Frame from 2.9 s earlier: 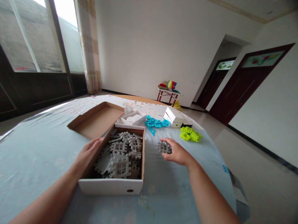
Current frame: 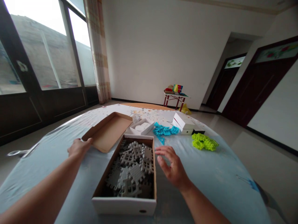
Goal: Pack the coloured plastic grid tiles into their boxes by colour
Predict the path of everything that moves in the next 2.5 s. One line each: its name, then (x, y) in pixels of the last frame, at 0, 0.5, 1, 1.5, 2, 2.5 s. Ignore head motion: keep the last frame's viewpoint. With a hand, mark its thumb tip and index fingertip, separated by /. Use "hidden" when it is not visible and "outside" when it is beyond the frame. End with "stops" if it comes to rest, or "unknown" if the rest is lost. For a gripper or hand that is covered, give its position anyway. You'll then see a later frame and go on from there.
yellow BOBDOG shoebox lid: (108, 131) (111, 136) (115, 143) (122, 154) (123, 167) (125, 166)
right hand: (159, 159)/(154, 155) (148, 168)/(141, 162) (162, 150)/(158, 148) (164, 150)/(159, 148) (160, 153)/(156, 151) (155, 154)/(155, 146)

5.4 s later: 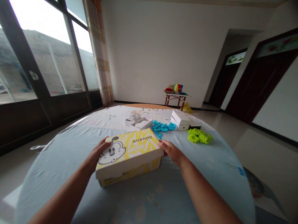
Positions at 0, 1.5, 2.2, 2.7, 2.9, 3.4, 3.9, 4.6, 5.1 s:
shoebox base with grey tiles: (133, 173) (130, 175) (130, 175) (130, 175) (130, 175) (133, 169) (137, 166) stops
yellow BOBDOG shoebox lid: (129, 150) (130, 150) (129, 151) (130, 151) (130, 150) (131, 148) (131, 148) (130, 147) (126, 144)
left hand: (112, 143)/(111, 137) (117, 139)/(117, 133) (111, 140)/(111, 135) (113, 144)/(111, 137) (113, 145)/(111, 137) (115, 146)/(111, 136) (114, 147)/(111, 136) (114, 146)/(109, 136) (111, 145)/(105, 132)

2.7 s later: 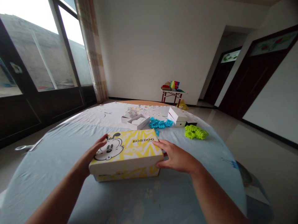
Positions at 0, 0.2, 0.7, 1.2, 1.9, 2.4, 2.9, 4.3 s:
shoebox base with grey tiles: (128, 174) (128, 174) (131, 168) (136, 165) (136, 165) (136, 165) (136, 165) (131, 172)
yellow BOBDOG shoebox lid: (127, 149) (127, 148) (128, 146) (128, 146) (127, 145) (123, 142) (126, 148) (128, 150)
left hand: (109, 142)/(107, 135) (108, 144)/(107, 135) (111, 145)/(107, 134) (110, 145)/(106, 134) (110, 144)/(104, 133) (106, 143)/(99, 130) (107, 146)/(102, 132) (109, 144)/(104, 136)
right hand: (158, 168)/(152, 141) (157, 169)/(154, 141) (156, 155)/(157, 137) (158, 157)/(157, 139) (160, 138)/(157, 135) (161, 145)/(164, 122) (165, 151)/(161, 133) (162, 147)/(161, 138)

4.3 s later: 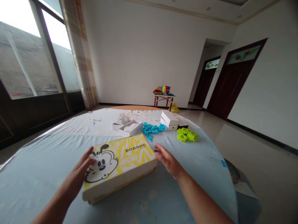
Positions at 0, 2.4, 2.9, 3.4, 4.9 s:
shoebox base with grey tiles: (123, 186) hidden hidden (175, 139) (186, 138)
yellow BOBDOG shoebox lid: (120, 161) (119, 160) (148, 141) (182, 128) (194, 125)
pile of blue grid tiles: (153, 129) (153, 129) (153, 129) (152, 129) (158, 139)
right hand: (156, 154)/(155, 144) (155, 152)/(149, 152) (173, 138)/(165, 138) (200, 137)/(193, 134) (210, 136)/(205, 133)

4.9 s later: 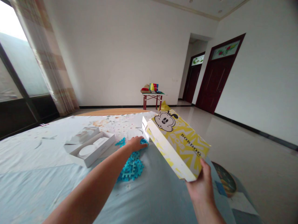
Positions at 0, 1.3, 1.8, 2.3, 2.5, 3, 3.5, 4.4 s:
shoebox base with grey tiles: (169, 162) (126, 138) (126, 139) stops
yellow BOBDOG shoebox lid: (178, 141) (124, 123) (125, 126) (126, 128) stops
pile of blue grid tiles: (132, 163) (99, 190) stops
shallow white box: (93, 150) (93, 150) (93, 150) (71, 163) (52, 170) outside outside outside
white moulded box insert: (93, 147) (93, 147) (93, 147) (79, 159) (63, 163) outside outside outside
left hand: (144, 144)/(144, 140) (80, 175)/(86, 163) (84, 175)/(87, 160) (67, 179)/(73, 174) (32, 204)/(41, 194) outside outside/(43, 213) outside
right hand: (202, 159)/(195, 150) (129, 127)/(141, 130) unknown

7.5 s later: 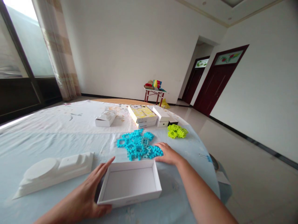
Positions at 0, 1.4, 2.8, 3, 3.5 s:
blue plastic grid tile: (156, 151) (124, 178) (116, 187) stops
left hand: (103, 204)/(110, 161) (109, 203)/(109, 158) (104, 204)/(109, 161) (102, 205)/(108, 160) (99, 207)/(108, 163)
right hand: (155, 159)/(153, 145) (125, 193)/(113, 167) (118, 199)/(113, 180) (136, 154)/(133, 144) (149, 143)/(146, 132)

